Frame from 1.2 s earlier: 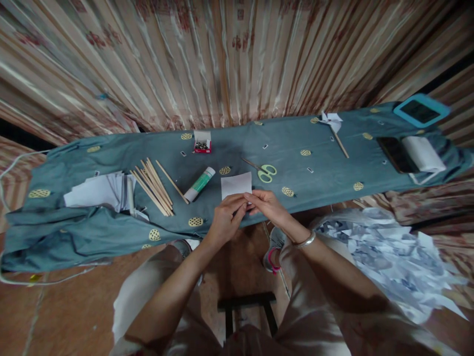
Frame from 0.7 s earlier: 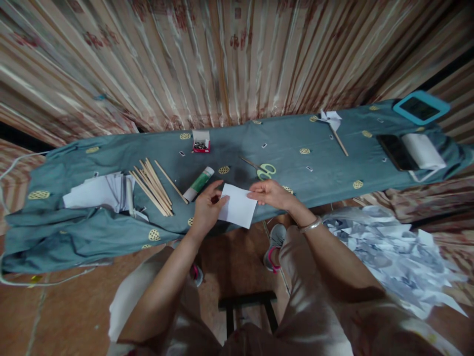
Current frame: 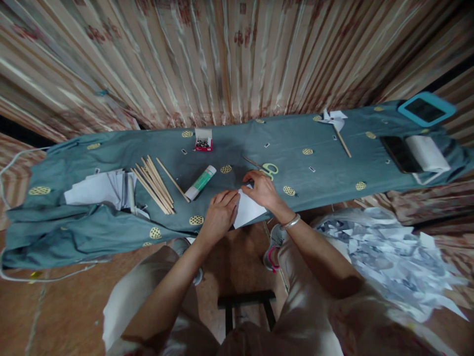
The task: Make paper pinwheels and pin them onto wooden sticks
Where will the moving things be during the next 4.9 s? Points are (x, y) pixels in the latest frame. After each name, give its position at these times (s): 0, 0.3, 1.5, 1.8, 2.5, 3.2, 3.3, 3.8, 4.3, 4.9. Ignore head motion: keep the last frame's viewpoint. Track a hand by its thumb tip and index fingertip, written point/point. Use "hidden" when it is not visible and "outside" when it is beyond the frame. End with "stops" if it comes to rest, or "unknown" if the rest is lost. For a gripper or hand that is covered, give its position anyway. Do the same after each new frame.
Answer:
white square paper sheet: (247, 209) (248, 207) (241, 200) (242, 199) (240, 194) stops
left hand: (236, 206)/(242, 196) (236, 207)/(242, 196) (232, 209)/(233, 198) (234, 216)/(237, 209) (236, 215)/(241, 199) (244, 223)/(244, 202) stops
right hand: (245, 186)/(243, 183) (253, 183)/(245, 181) (257, 205)/(249, 204) (257, 208)/(249, 205) (247, 193)/(244, 195) (247, 190)/(246, 193) (246, 190)/(246, 193) (247, 189)/(247, 192) (247, 188)/(246, 192) (246, 196)/(244, 183)

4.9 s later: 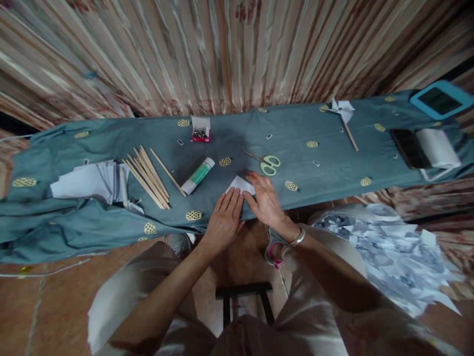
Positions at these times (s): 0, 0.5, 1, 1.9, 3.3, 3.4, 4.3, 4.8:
left hand: (242, 218)/(244, 195) (219, 222)/(222, 201) (224, 218)/(221, 194) (231, 198)/(237, 193) (232, 208)/(234, 193) (235, 213)/(240, 195) (242, 223)/(248, 205) (242, 223)/(247, 204)
right hand: (246, 190)/(244, 177) (264, 192)/(258, 180) (249, 194)/(247, 185) (259, 192)/(246, 184) (248, 191)/(247, 191) (248, 190)/(246, 191) stops

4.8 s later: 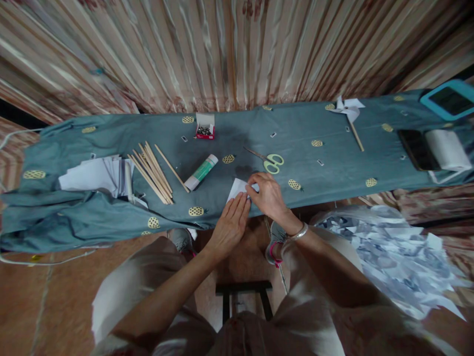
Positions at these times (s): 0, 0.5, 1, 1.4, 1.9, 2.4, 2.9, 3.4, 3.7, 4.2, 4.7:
white square paper sheet: (239, 188) (239, 188) (243, 190) (243, 192) (242, 193) (238, 186) (235, 194) (232, 181) (227, 177) (203, 159) (200, 158)
green-handled scissors: (267, 160) (267, 160) (267, 160) (267, 160) (267, 160) (267, 160) (267, 160) (265, 160) (264, 163) (246, 181) (235, 200)
left hand: (244, 220)/(249, 201) (244, 221)/(250, 203) (233, 223)/(240, 206) (222, 228)/(230, 209) (222, 229)/(231, 208) (214, 204)/(208, 184) (230, 202)/(230, 213) (224, 191)/(219, 194) (215, 180)/(213, 180) (192, 162)/(190, 166) (189, 160)/(188, 164)
right hand: (249, 185)/(247, 188) (247, 186)/(246, 180) (262, 187)/(260, 177) (265, 185)/(260, 179) (254, 190)/(253, 186) (256, 185)/(256, 187) (252, 187)/(253, 187) (269, 167)/(265, 160) (269, 168)/(267, 160) (247, 187)/(245, 179) (234, 210)/(222, 204)

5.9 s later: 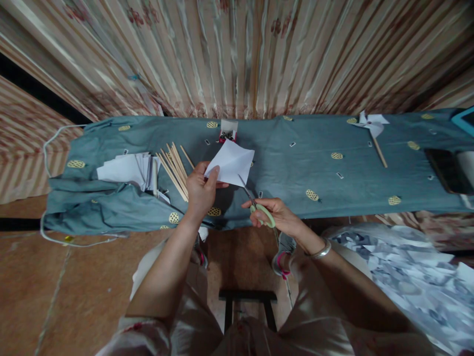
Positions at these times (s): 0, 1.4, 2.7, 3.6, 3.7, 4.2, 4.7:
white square paper sheet: (231, 163) (235, 165) (238, 169) (239, 172) (244, 179) (249, 182) (247, 173)
green-handled scissors: (255, 204) (255, 202) (256, 201) (288, 177) (290, 175) (280, 178) (275, 177)
left hand: (222, 164)/(218, 168) (228, 168)/(224, 171) (231, 171)/(227, 172) (230, 174)/(225, 177) (235, 179)/(230, 183) (235, 174)/(237, 173) (257, 188)/(250, 183)
right hand: (251, 214)/(241, 209) (250, 211)/(242, 209) (249, 212)/(245, 211) (273, 184)/(273, 180) (273, 182)/(276, 176) (263, 187)/(268, 179) (258, 184)/(265, 177)

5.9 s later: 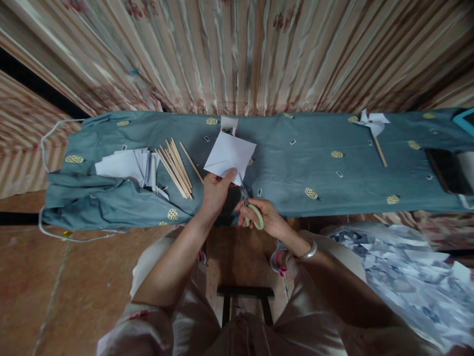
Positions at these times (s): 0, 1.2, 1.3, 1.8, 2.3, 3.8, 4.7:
white square paper sheet: (230, 156) (231, 157) (231, 157) (236, 159) (238, 161) stops
left hand: (237, 170)/(233, 169) (238, 175)/(234, 172) (238, 175)/(234, 172) (241, 176)/(237, 175) (242, 177)/(238, 176) stops

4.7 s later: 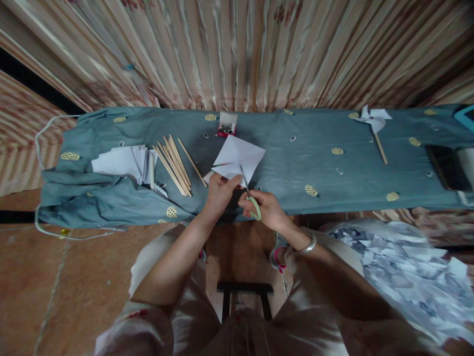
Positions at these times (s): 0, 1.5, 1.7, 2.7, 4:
white square paper sheet: (239, 160) (227, 155) (234, 156) (266, 173) (227, 157)
green-handled scissors: (249, 196) (273, 183) (283, 174) (299, 159) (251, 200)
left hand: (244, 176)/(239, 175) (232, 166)/(230, 168) (240, 171)/(238, 174) (246, 181)/(244, 189) (220, 157)/(226, 154)
right hand: (236, 202)/(242, 207) (266, 185)/(261, 192) (275, 173)/(267, 179) (282, 164)/(284, 161) (241, 208)/(241, 212)

